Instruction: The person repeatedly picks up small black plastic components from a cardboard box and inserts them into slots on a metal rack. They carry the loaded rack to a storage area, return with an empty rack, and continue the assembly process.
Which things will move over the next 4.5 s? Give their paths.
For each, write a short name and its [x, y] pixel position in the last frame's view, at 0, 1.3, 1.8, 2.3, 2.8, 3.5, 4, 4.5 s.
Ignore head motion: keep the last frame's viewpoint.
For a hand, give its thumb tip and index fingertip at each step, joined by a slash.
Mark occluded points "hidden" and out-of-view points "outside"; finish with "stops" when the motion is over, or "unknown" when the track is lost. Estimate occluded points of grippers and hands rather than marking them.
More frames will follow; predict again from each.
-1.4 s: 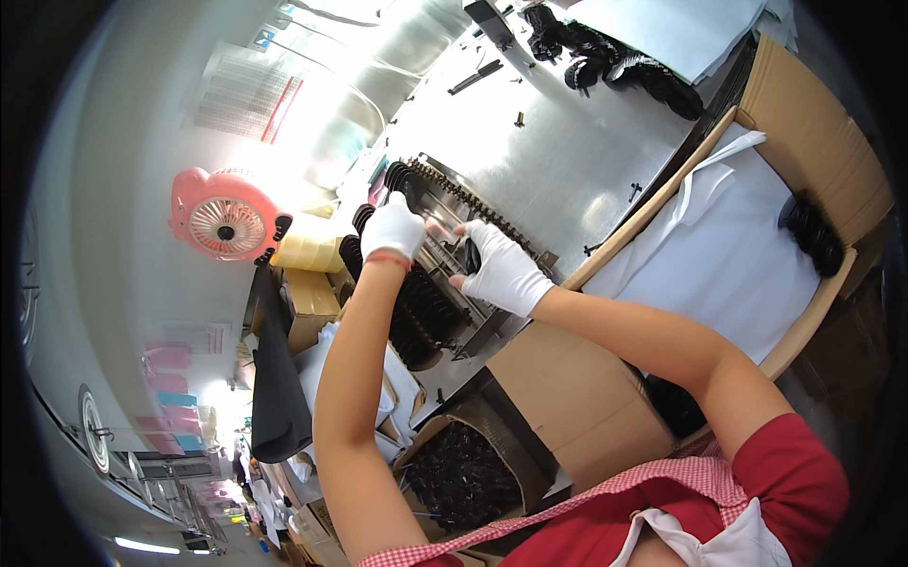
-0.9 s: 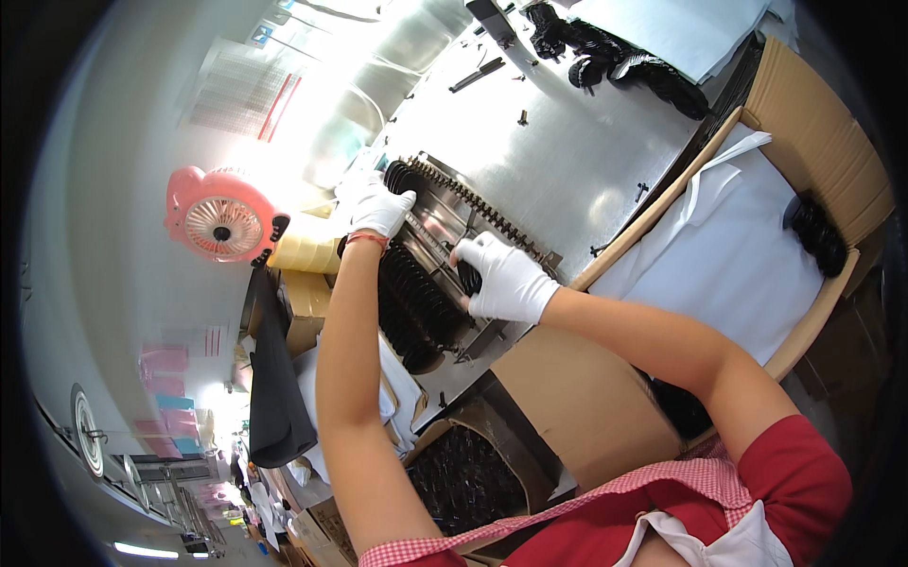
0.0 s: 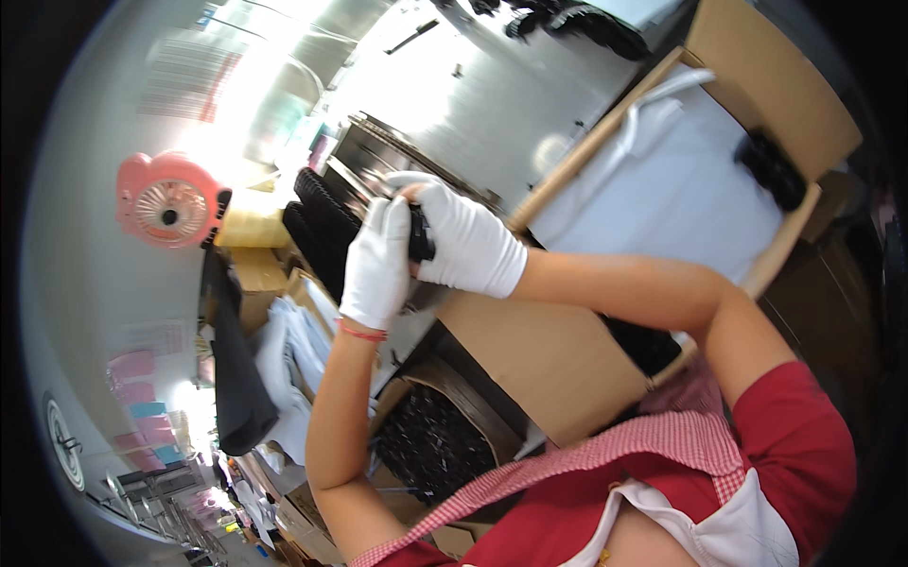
stack of dark lenses: [326, 210] [326, 210] [326, 254] [302, 275] [325, 225] [299, 239] [411, 292] [399, 292]
left hand: [410, 212]/[409, 214] [537, 286]/[528, 258] [423, 289]/[420, 284] [435, 305]/[410, 303] [460, 260]/[436, 240] [477, 258]/[460, 241] [447, 250]/[447, 254] [476, 270]/[471, 260]
right hand: [400, 259]/[402, 195] [607, 290]/[593, 240] [405, 284]/[370, 257] [374, 248]/[341, 246] [378, 235]/[358, 195] [357, 241]/[330, 245] [359, 218]/[341, 182] [358, 229]/[325, 214]

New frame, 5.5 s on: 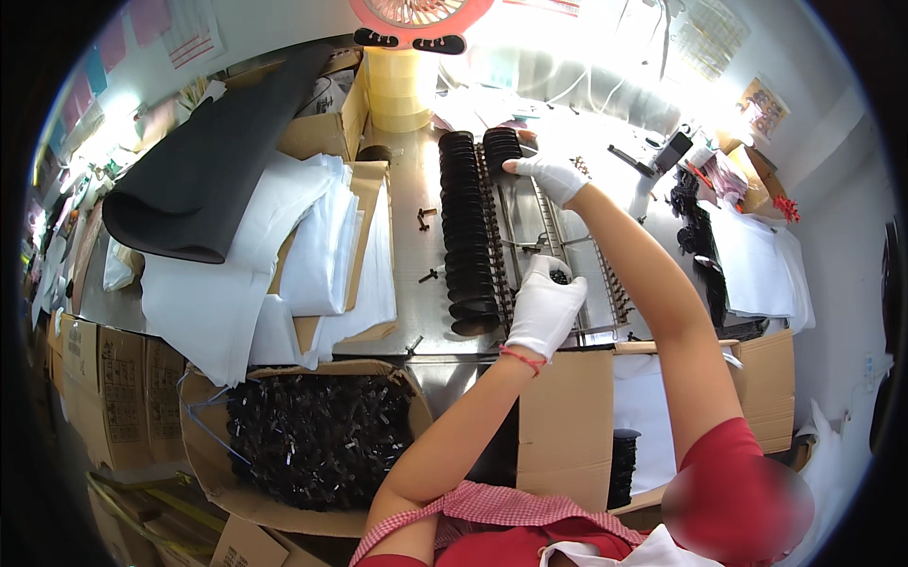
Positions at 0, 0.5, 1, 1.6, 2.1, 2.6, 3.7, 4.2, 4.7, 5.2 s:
stack of dark lenses: [559, 276] [569, 285] [546, 269] [554, 285] [641, 338] [716, 407] [726, 407] stops
stack of dark lenses: [465, 230] [465, 230] [465, 230] [465, 230] [465, 230] [465, 230] [477, 234] [480, 211] [551, 325] [544, 320]
left hand: [577, 277]/[565, 275] [579, 290]/[568, 285] [539, 239]/[527, 236] [578, 272]/[559, 262] [627, 321]/[632, 295] [611, 400]/[634, 362] [491, 321]/[453, 246] [455, 292]/[447, 271] [486, 304]/[458, 255] [475, 259]/[458, 239]
right hand: [504, 162]/[510, 135] [494, 177]/[477, 151] [561, 246]/[533, 236] [513, 137]/[504, 123] [620, 361]/[628, 307] [716, 409]/[719, 392] [540, 336]/[538, 339] [531, 334]/[532, 332] [523, 334]/[532, 300] [527, 334]/[525, 310]

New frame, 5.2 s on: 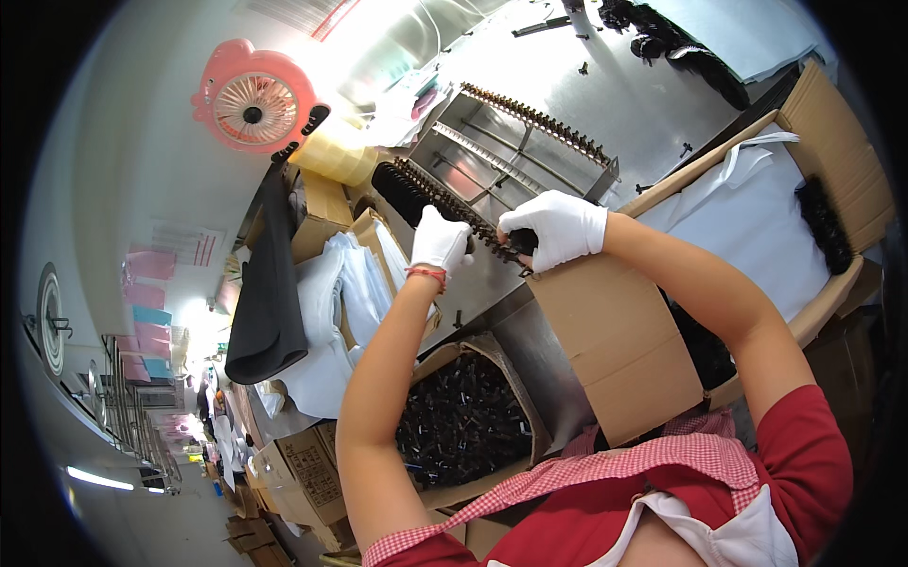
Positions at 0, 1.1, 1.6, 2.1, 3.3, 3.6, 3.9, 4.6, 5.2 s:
slotted metal rack: [504, 170] [504, 170] [504, 170] [504, 170] [504, 170] [504, 170] [504, 170] [526, 146] [437, 276]
stack of dark lenses: [522, 241] [525, 204] [535, 233] [508, 182] [521, 179] [637, 249] [690, 284] [687, 293] [685, 300]
left hand: [459, 226]/[441, 221] [427, 187]/[377, 172] [435, 182]/[409, 167] [451, 190]/[447, 181] [499, 165]/[499, 167] [655, 234]/[622, 199] [698, 290]/[684, 269] [698, 258]/[677, 235] [449, 333]/[364, 299]
right hand: [524, 259]/[507, 241] [530, 224]/[502, 195] [547, 256]/[517, 239] [496, 222]/[478, 162] [512, 214]/[521, 150] [614, 287]/[621, 186] [730, 244]/[726, 192] [560, 225]/[567, 202] [650, 277]/[651, 229]

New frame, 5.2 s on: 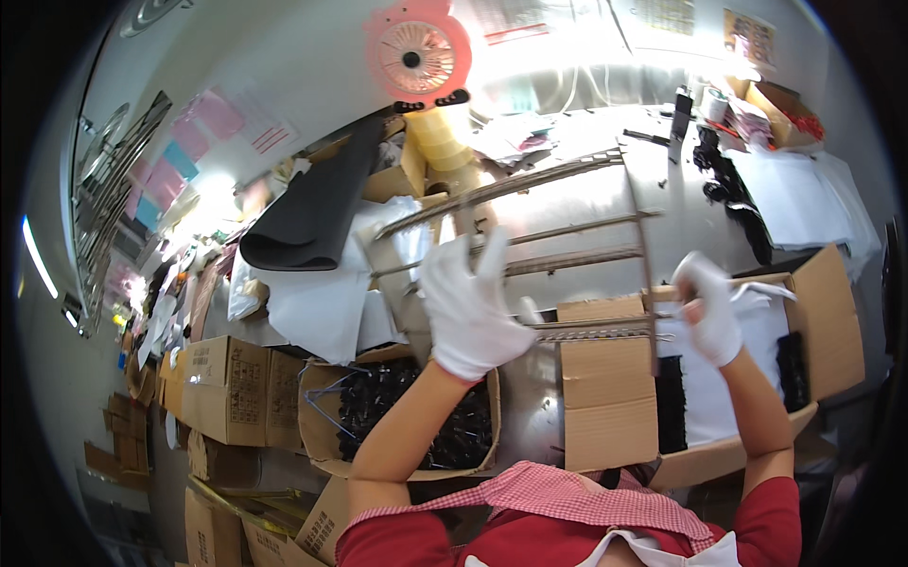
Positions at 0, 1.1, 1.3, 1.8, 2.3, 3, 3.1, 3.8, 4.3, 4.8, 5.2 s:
slotted metal rack: [518, 258] [409, 406] [439, 403] [599, 395] [631, 362] outside outside hidden hidden hidden hidden
thin metal rods: hidden [636, 271] [818, 226] hidden hidden hidden hidden hidden hidden hidden hidden
left hand: [516, 297]/[499, 225] [398, 433]/[391, 382] [404, 431]/[399, 371] [545, 426]/[571, 343] [590, 347]/[631, 249] [455, 389]/[461, 369] [464, 412]/[468, 393] [549, 401]/[569, 387] [669, 494]/[698, 504] outside [675, 559]/outside
right hand: [685, 302]/[683, 294] [673, 234]/[665, 242] [832, 213]/[827, 213] [862, 280]/[859, 288] [744, 365]/[740, 234] unknown

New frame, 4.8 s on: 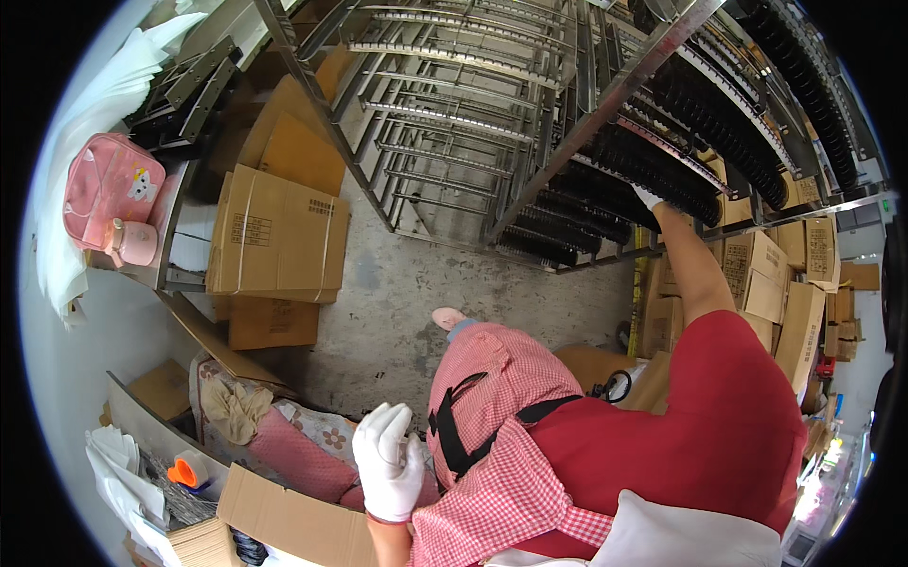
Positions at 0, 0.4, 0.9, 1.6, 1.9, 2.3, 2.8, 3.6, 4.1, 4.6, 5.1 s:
slotted metal rack with rows of dark lenses: [596, 201] [607, 273] outside outside outside outside stops
left hand: [410, 443]/[405, 414] [402, 489]/[394, 470] outside unknown
right hand: [631, 172]/[638, 161] [629, 269]/[628, 262] [339, 545]/[321, 564] unknown

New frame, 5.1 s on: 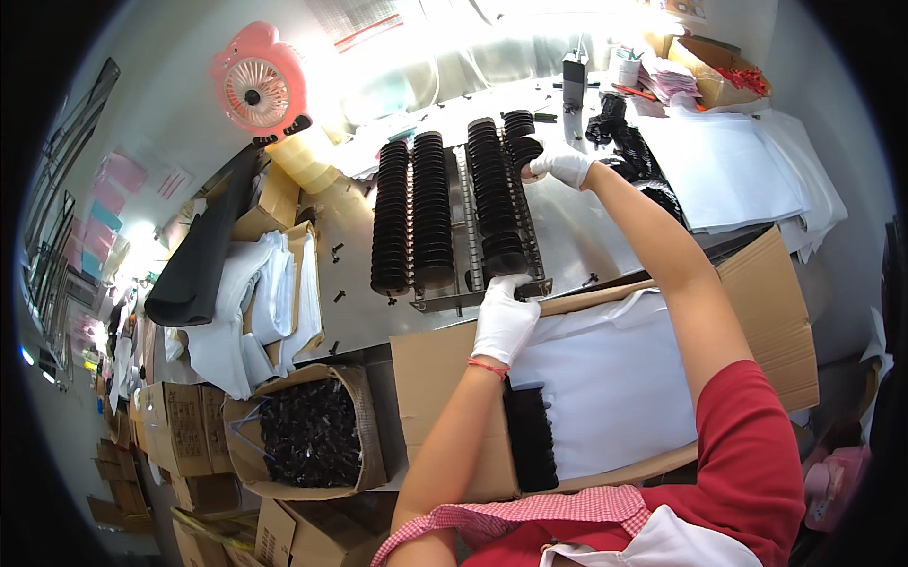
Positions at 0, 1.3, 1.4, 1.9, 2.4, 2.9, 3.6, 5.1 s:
stack of dark lenses: [528, 291] [522, 295] [524, 294] [516, 293] [532, 310] [614, 380] [629, 415] [522, 480]
left hand: [531, 296]/[524, 279] [532, 299]/[528, 282] [530, 301]/[531, 281] [531, 293]/[525, 274] [553, 305]/[547, 289] [610, 342]/[613, 350] [629, 419]/[630, 413] [537, 426]/[546, 449]
right hand: [521, 172]/[513, 146] [498, 147]/[484, 123] [500, 148]/[488, 126] [500, 133]/[490, 120] [568, 317]/[556, 295] [686, 331]/[684, 319] [625, 372]/[614, 368] [545, 394]/[524, 381]

